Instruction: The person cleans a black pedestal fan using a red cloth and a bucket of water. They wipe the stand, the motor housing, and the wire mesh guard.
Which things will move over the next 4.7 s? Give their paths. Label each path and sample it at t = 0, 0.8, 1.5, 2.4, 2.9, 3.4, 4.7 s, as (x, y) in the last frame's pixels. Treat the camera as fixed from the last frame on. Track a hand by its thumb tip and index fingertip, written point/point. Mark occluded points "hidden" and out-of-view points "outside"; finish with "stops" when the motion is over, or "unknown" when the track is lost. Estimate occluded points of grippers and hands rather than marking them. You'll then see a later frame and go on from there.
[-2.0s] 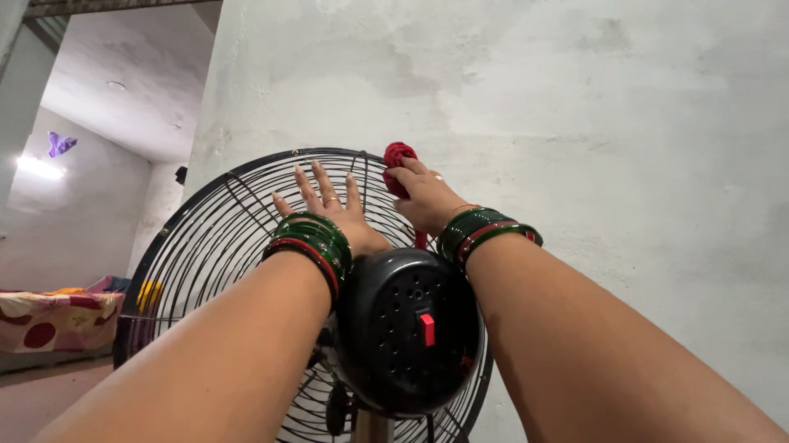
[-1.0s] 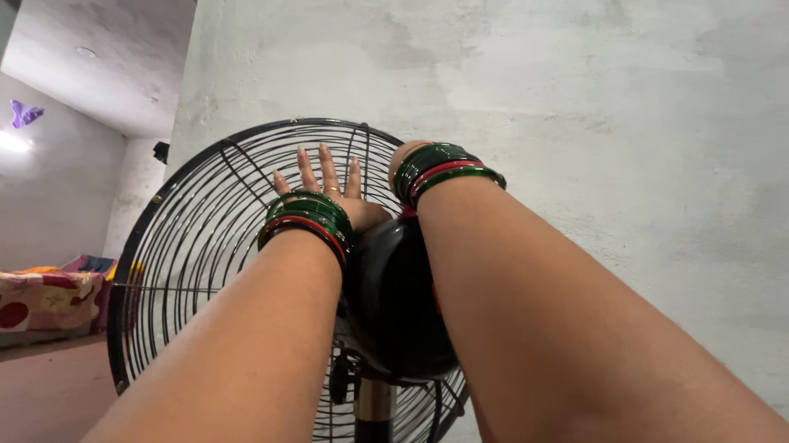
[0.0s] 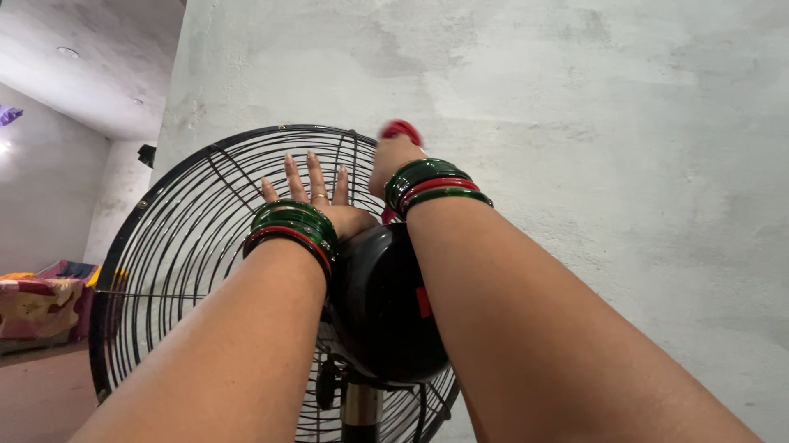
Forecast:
red cloth: (399, 133) (423, 153) (414, 144) (361, 174) (371, 181) hidden hidden
right hand: (386, 187)/(390, 170) (399, 208)/(402, 198) (386, 192)/(393, 187) (359, 181)/(367, 172) (370, 188)/(377, 175) (396, 220)/(405, 208) (404, 220)/(412, 208)

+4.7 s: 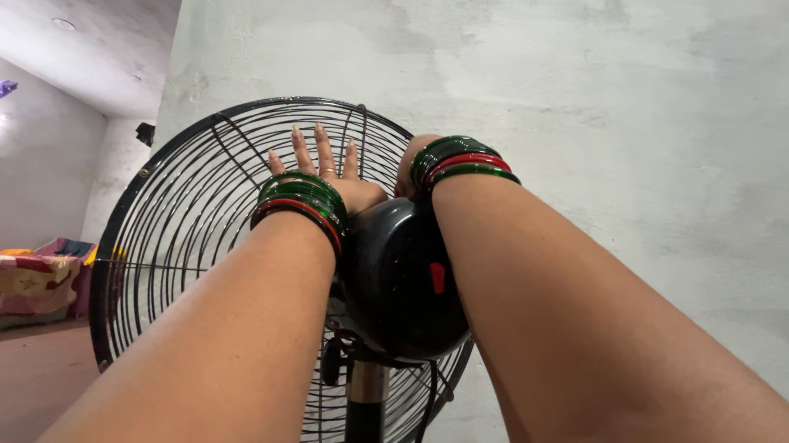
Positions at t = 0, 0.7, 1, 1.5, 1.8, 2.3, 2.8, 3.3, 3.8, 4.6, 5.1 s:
red cloth: hidden hidden (377, 157) (399, 178) (392, 174) (378, 159) (397, 175) hidden hidden hidden (419, 133)
right hand: (409, 205)/(417, 194) (412, 213)/(423, 199) (376, 170)/(382, 154) (401, 185)/(409, 174) (389, 180)/(398, 174) (383, 177)/(383, 164) (396, 176)/(411, 164) (420, 198)/(428, 192) (406, 195)/(412, 186) (406, 203)/(418, 198) (409, 197)/(415, 146)

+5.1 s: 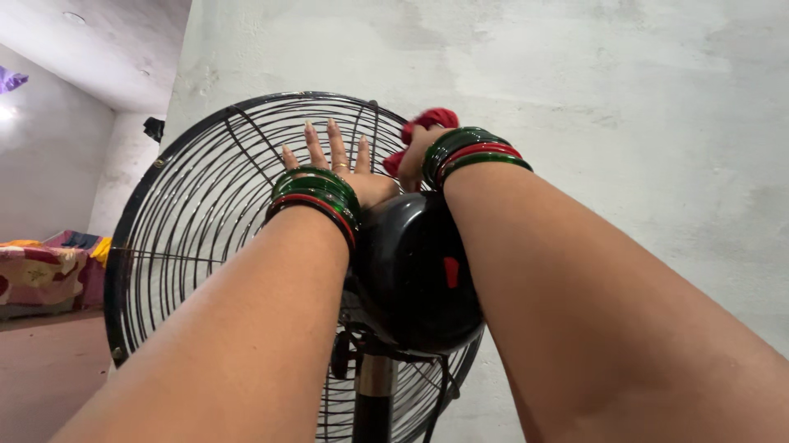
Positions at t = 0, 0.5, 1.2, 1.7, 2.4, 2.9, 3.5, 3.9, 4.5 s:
red cloth: (425, 127) (403, 102) (425, 117) (450, 161) (478, 198) (469, 185) (460, 189) (471, 240) (467, 241)
black pedestal fan: (355, 256) (355, 253) (353, 255) (350, 265) (329, 251) (320, 260) (311, 257) stops
left hand: (396, 188)/(364, 142) (393, 186)/(364, 143) (391, 189)/(362, 144) (436, 189)/(399, 162) (458, 204)/(423, 192) (455, 203)/(421, 194) (452, 206)/(422, 202) (453, 209)/(425, 206) (444, 208)/(420, 209)
right hand: (413, 191)/(421, 139) (388, 175)/(390, 114) (390, 170)/(412, 128) (404, 184)/(416, 179) (449, 240)/(449, 219) (436, 221)/(441, 200) (428, 228)/(428, 220) (446, 270)/(455, 275) (441, 268)/(447, 272)

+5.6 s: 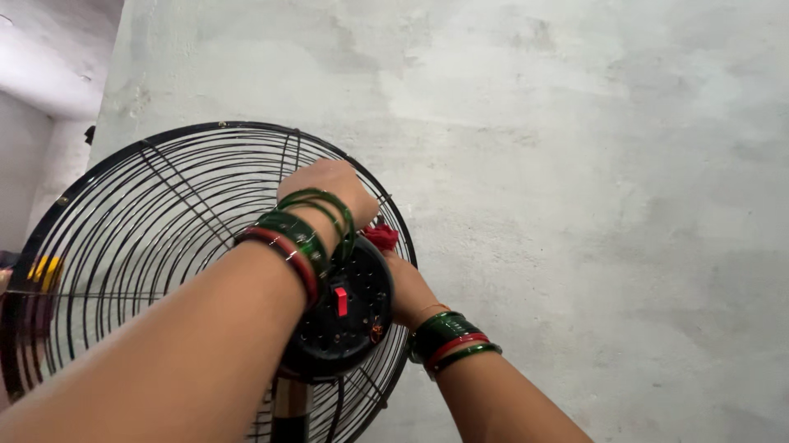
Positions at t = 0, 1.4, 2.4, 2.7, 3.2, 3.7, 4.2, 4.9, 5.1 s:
red cloth: (381, 237) (431, 286) (459, 291) (469, 297) (339, 159) (350, 238) (325, 191) (338, 202) (350, 230)
black pedestal fan: (253, 281) (279, 275) (285, 268) (277, 275) (254, 285) (251, 285) (247, 285) stops
left hand: (363, 209)/(342, 213) (379, 244)/(325, 244) (293, 216)/(279, 206) (297, 232)/(284, 218) (308, 274)/(268, 244) (305, 271)/(262, 248) (297, 268)/(266, 248) stops
right hand: (363, 291)/(360, 275) (374, 288)/(412, 279) (411, 287)/(442, 281) (404, 294)/(461, 288) (342, 202)/(322, 163) (339, 281)/(344, 278) (320, 242)/(323, 235) (338, 247)/(341, 236) (352, 267)/(362, 266)

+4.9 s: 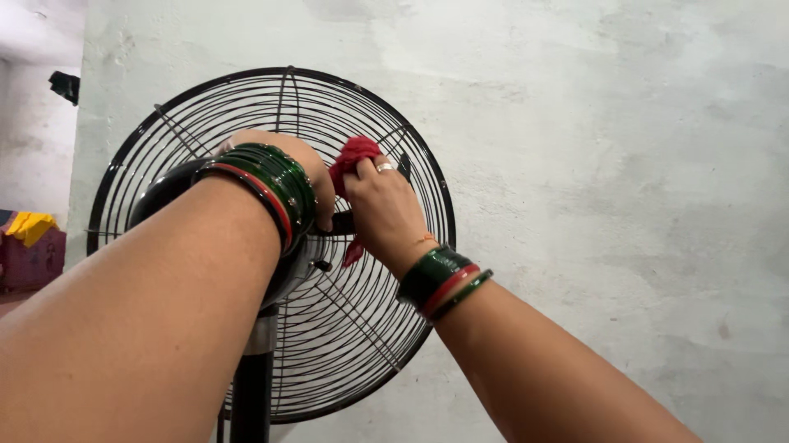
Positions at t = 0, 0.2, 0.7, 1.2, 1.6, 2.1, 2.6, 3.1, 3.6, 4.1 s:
red cloth: (354, 160) (366, 188) (384, 140) (403, 126) (416, 191) (423, 164) (404, 146) (401, 190) (360, 254) (355, 236)
black pedestal fan: (270, 246) (269, 243) (272, 242) (266, 245) (259, 247) (261, 246) (255, 246) (258, 238) (288, 245) (291, 232)
left hand: (319, 228)/(283, 200) (320, 225)/(285, 201) (323, 222)/(289, 196) (317, 223)/(286, 202) (314, 226)/(284, 203) (314, 224)/(282, 205) (305, 222)/(278, 210) (300, 243)/(277, 214) (327, 207)/(307, 197) (319, 209)/(299, 198)
right hand: (354, 205)/(356, 194) (368, 224)/(377, 223) (392, 180)/(387, 171) (402, 166)/(405, 158) (416, 216)/(424, 221) (417, 190)/(425, 192) (404, 174)/(405, 167) (405, 216)/(405, 204) (357, 284)/(363, 269) (359, 262)/(355, 257)

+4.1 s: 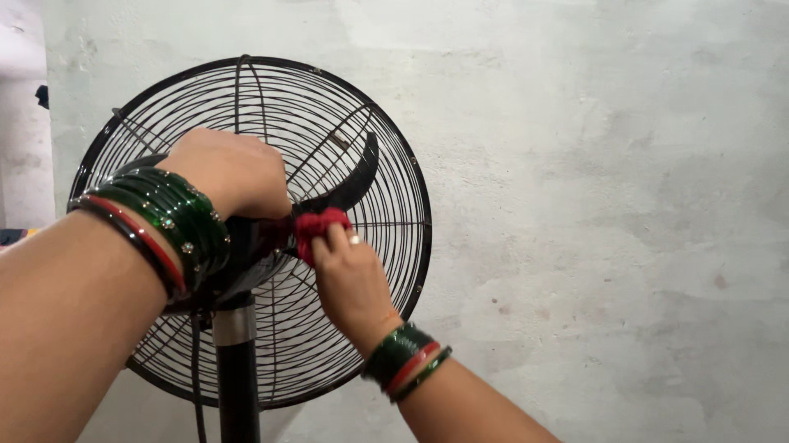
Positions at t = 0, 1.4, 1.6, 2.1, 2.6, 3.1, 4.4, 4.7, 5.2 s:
red cloth: (319, 230) (355, 232) (343, 270) (365, 234) (382, 224) (372, 240) (377, 301) (398, 243) (406, 229)
black pedestal fan: (247, 234) (240, 239) (239, 236) (237, 241) (232, 240) (226, 245) (239, 233) (233, 234) (231, 233)
left hand: (271, 207)/(253, 197) (293, 205)/(261, 196) (290, 203)/(259, 197) (288, 204)/(255, 196) (291, 205)/(257, 196) (286, 209)/(253, 198) (346, 298)/(370, 215) (347, 288)/(370, 212) (346, 282)/(365, 216)
right hand: (326, 256)/(322, 252) (361, 260)/(357, 253) (352, 306)/(348, 295) (369, 264)/(369, 258) (381, 253)/(378, 240) (381, 276)/(375, 259) (385, 334)/(381, 314) (404, 277)/(395, 253) (409, 258)/(404, 238)

